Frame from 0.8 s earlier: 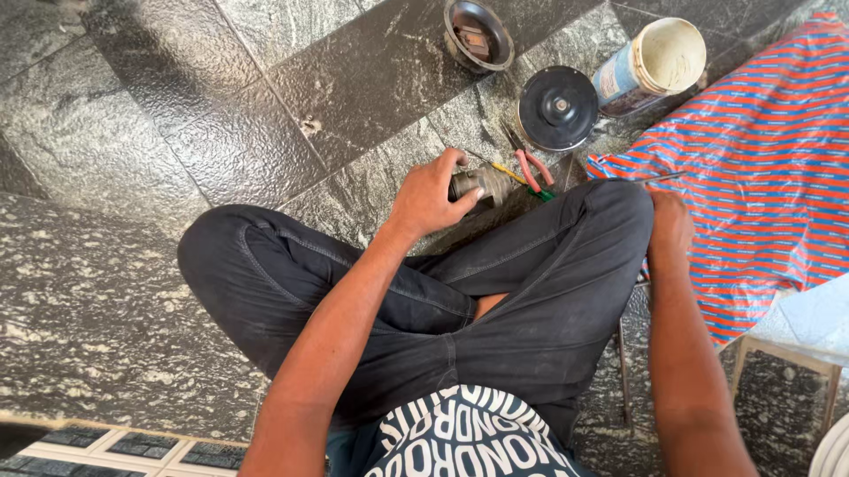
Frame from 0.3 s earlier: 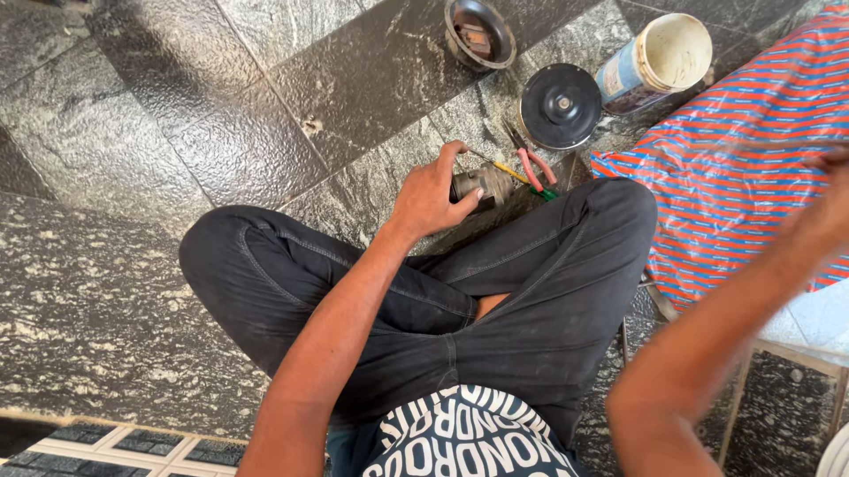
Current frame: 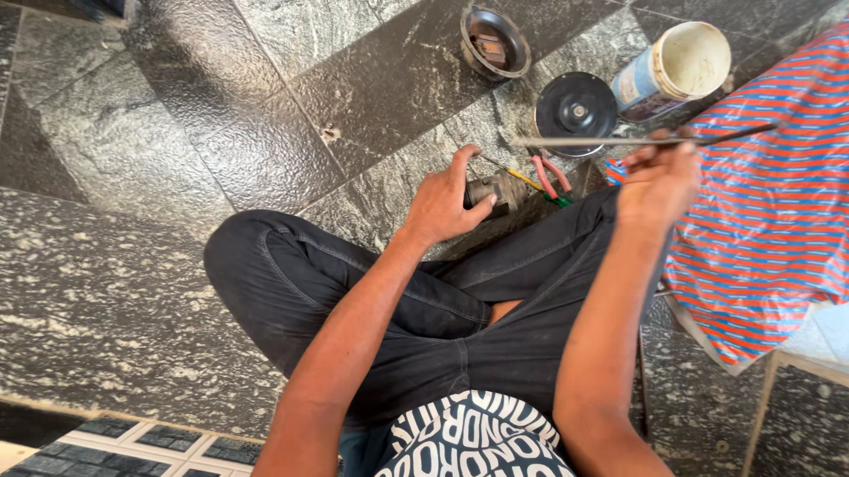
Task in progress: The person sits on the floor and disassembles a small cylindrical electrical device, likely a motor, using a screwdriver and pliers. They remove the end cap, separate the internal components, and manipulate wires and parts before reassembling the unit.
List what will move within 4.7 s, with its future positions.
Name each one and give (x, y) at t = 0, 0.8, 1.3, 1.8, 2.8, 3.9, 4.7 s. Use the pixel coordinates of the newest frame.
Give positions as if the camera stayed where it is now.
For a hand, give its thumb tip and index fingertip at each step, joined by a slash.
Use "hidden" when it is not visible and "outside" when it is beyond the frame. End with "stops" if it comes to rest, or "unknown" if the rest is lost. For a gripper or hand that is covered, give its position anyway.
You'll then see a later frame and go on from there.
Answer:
metal T-handle socket wrench: (637, 140) (583, 152) (582, 152) stops
left hand: (491, 198)/(475, 148) (490, 198)/(477, 146) (490, 197)/(475, 144) (490, 198)/(475, 144) (488, 198)/(472, 140) (487, 214)/(472, 179) (483, 215)/(467, 181)
right hand: (701, 137)/(691, 126) (659, 132)/(647, 117) (651, 131)/(642, 111) (646, 118)/(632, 111) (632, 114)/(621, 112) (690, 125)/(676, 110) (637, 128)/(657, 128)

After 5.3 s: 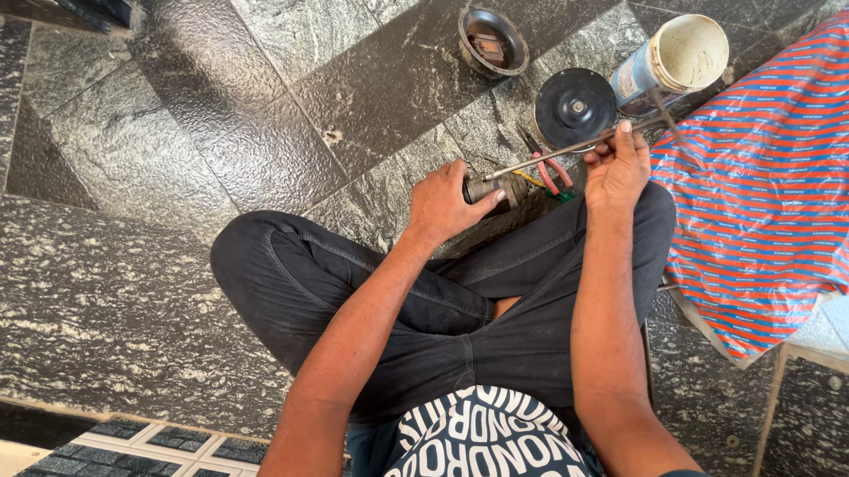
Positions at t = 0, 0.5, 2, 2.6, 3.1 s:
left hand: (500, 196)/(463, 186) (498, 195)/(468, 182) (490, 193)/(469, 163) stops
right hand: (631, 112)/(630, 116) (624, 114)/(620, 113) (618, 115)/(622, 118) (619, 107)/(621, 126) (618, 113)/(609, 113)

